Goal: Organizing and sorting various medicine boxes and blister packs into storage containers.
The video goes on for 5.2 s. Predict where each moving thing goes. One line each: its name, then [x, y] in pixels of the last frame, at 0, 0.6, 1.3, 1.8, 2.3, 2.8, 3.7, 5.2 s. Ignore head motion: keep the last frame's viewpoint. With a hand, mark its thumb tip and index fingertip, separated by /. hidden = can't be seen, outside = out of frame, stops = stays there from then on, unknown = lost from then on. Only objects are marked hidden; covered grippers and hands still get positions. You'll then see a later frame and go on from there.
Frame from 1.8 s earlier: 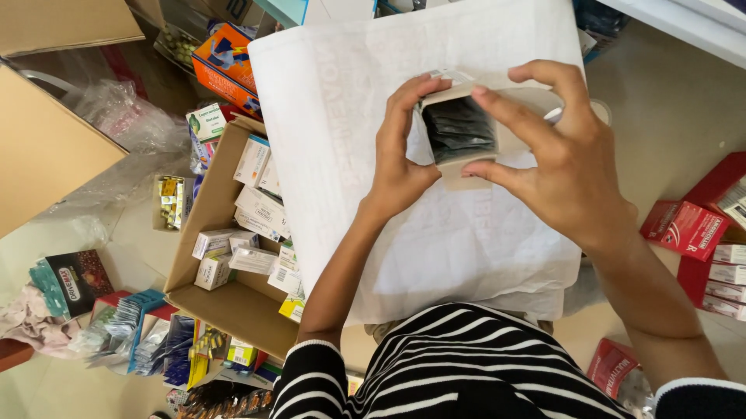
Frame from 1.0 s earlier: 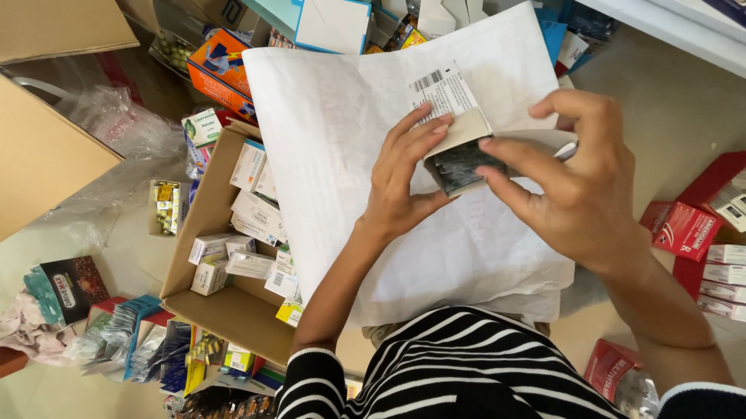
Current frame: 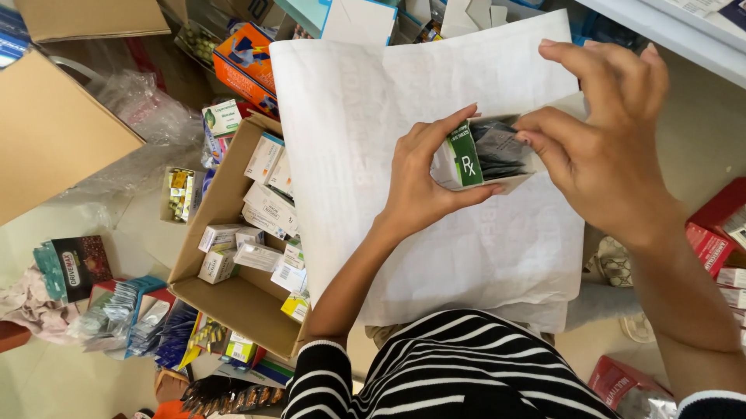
white and green aspirin box: [484, 152] [467, 153] [462, 149] [498, 155] [559, 151] [544, 158] [531, 130] [393, 112]
left hand: [495, 192]/[474, 106] [485, 190]/[458, 116] [474, 217]/[420, 109] [495, 160]/[482, 135] [551, 207]/[549, 157] [544, 183]/[546, 146] [532, 165]/[507, 101] [379, 163]/[333, 122]
right hand: [520, 139]/[531, 135] [501, 134]/[501, 123] [536, 116]/[518, 90] [589, 135]/[566, 105] [606, 149]/[604, 107] [560, 160]/[569, 114] [512, 155]/[542, 95] [428, 107]/[385, 114]

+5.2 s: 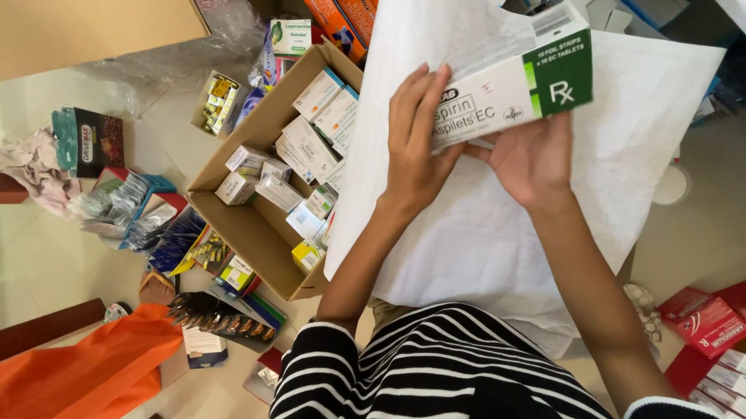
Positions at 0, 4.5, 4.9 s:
white and blue Rx ampoule box: hidden outside [381, 13]
open red box with dark packet: hidden [419, 22] [457, 54]
left hand: [465, 135]/[448, 71] [322, 30]/outside [323, 95]/[285, 49]

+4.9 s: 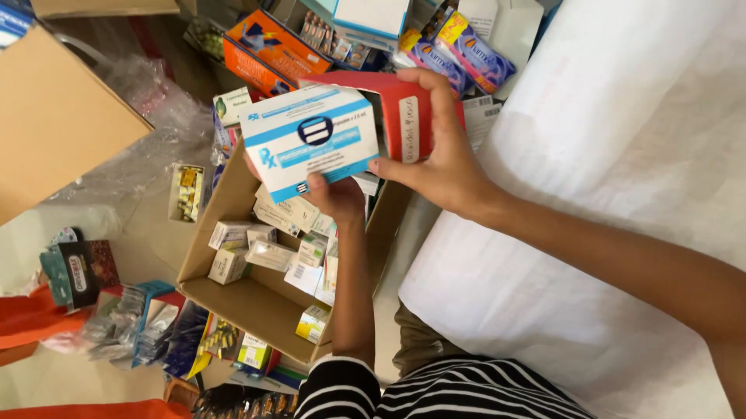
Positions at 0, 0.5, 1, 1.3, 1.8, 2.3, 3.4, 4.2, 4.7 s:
white and blue Rx ampoule box: [310, 140] [268, 145] [318, 129] [289, 195] [271, 230] [244, 387] [300, 359] stops
open red box with dark packet: [408, 116] [422, 48] [371, 46] [284, 116] [230, 272] outside [373, 341] stops
white medicine box with light blue stripe: [371, 16] [371, 16] [371, 16] [371, 16] [371, 16] [371, 16] [371, 16] [280, 35] [183, 141]
left hand: [315, 178]/[272, 150] [249, 184]/[268, 133] [290, 165]/[276, 143] [267, 207]/[273, 177] [221, 320]/[236, 277] [215, 381]/[221, 360] [312, 144]/[285, 126] [227, 70]/[270, 49] [163, 176]/[200, 145]
right hand: [372, 168]/[402, 78] [432, 103]/[480, 18] [404, 90]/[440, 42] [319, 189]/[364, 104] [272, 314]/[285, 249] [302, 328]/[291, 284] [471, 303]/[443, 268] [641, 244]/[679, 200] [631, 233]/[666, 190]

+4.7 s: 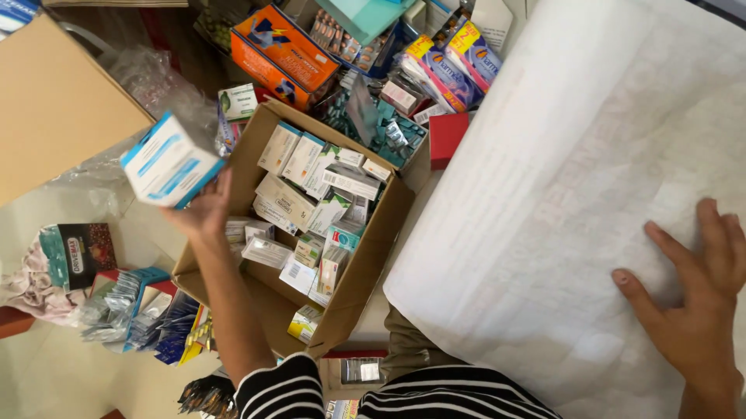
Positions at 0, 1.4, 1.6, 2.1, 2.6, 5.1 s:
large white sheet: [571, 209] [606, 190] [567, 196] [536, 212] stops
white medicine box with light blue stripe: [171, 163] [216, 207] stops
blue paracetamol box of blister packs: [353, 47] [381, 2] [392, 13] [537, 84] [705, 217] [599, 188]
orange medicine box: [283, 55] [283, 55] [283, 55] [283, 55] [283, 55] [431, 38]
left hand: [150, 195]/[189, 162] [338, 20]/[337, 14] [340, 13]/[337, 9] [333, 81]/[338, 76] [457, 255]/[472, 253] [434, 56]/[417, 32]
right hand: [616, 274]/[650, 235] [652, 256]/[676, 226] [612, 259]/[630, 224] [594, 235]/[603, 196] [548, 250]/[604, 182] [645, 241]/[662, 204]

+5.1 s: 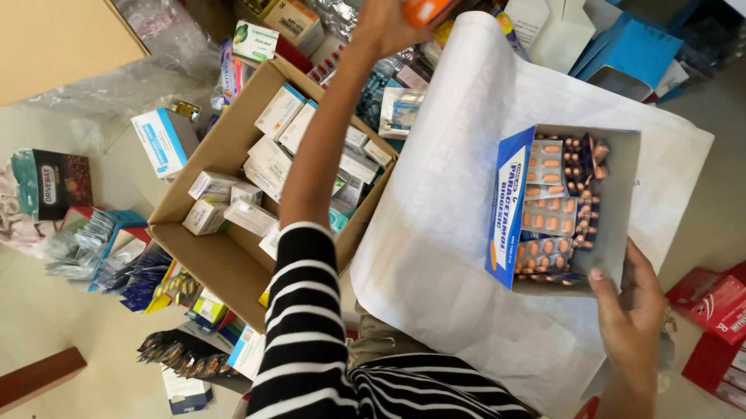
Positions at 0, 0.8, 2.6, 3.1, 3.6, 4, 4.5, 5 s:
large white sheet: [501, 221] [501, 221] [501, 221] [501, 221] [501, 221] [504, 195] [483, 195] [483, 195]
white medicine box with light blue stripe: [164, 141] [164, 141] [164, 141] [164, 141] [164, 141] [164, 141] [164, 141] [135, 148]
blue paracetamol box of blister packs: [563, 209] [553, 198] hidden [432, 230] [498, 241] [542, 262] [520, 259] [541, 252]
left hand: [428, 31]/outside [335, 70]/[327, 62] outside outside [317, 233]/[290, 210] [412, 209]/[374, 164] [435, 226]/[451, 197] [196, 137]/[129, 128]

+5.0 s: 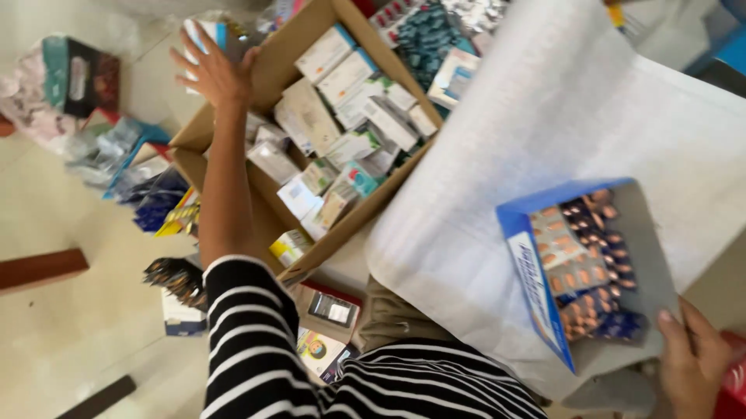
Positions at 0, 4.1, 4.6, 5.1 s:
large white sheet: [559, 186] [573, 182] [541, 190] [516, 180]
white medicine box with light blue stripe: [210, 47] [438, 23] stops
blue paracetamol box of blister packs: [583, 268] [648, 274] stops
open plain blue carton: outside outside outside [745, 91]
left hand: [265, 56]/[202, 26] [745, 196]/outside [717, 202]/[735, 196] [685, 185]/[721, 193]

